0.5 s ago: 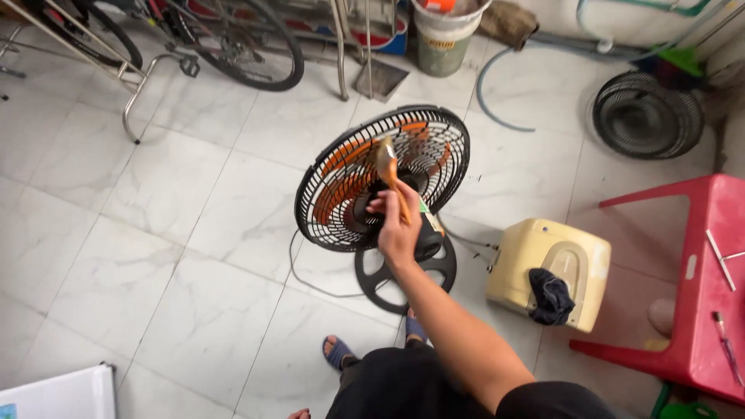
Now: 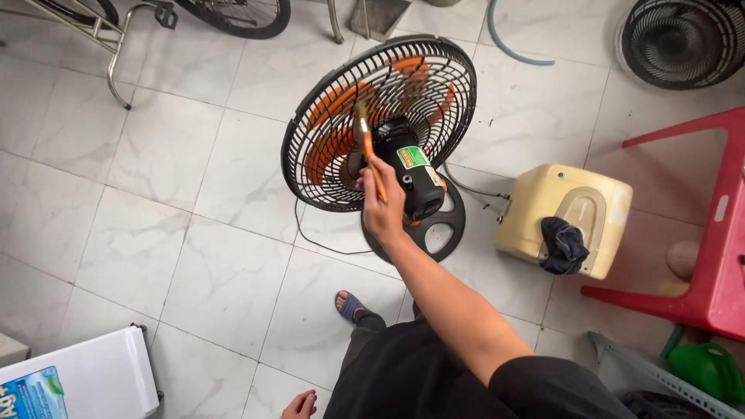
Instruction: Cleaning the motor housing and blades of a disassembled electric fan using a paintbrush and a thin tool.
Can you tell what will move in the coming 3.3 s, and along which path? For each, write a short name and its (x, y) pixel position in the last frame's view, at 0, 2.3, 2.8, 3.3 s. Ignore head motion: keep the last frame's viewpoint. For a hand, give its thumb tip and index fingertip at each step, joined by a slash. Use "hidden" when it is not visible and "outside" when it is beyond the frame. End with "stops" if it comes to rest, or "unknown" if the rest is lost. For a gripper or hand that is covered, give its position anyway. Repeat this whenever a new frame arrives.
paintbrush with orange handle: (369, 150) (395, 206) (389, 209) (384, 210)
right hand: (367, 174)/(369, 158) (401, 212)/(403, 209) (399, 220)/(397, 216) (381, 216)/(376, 210)

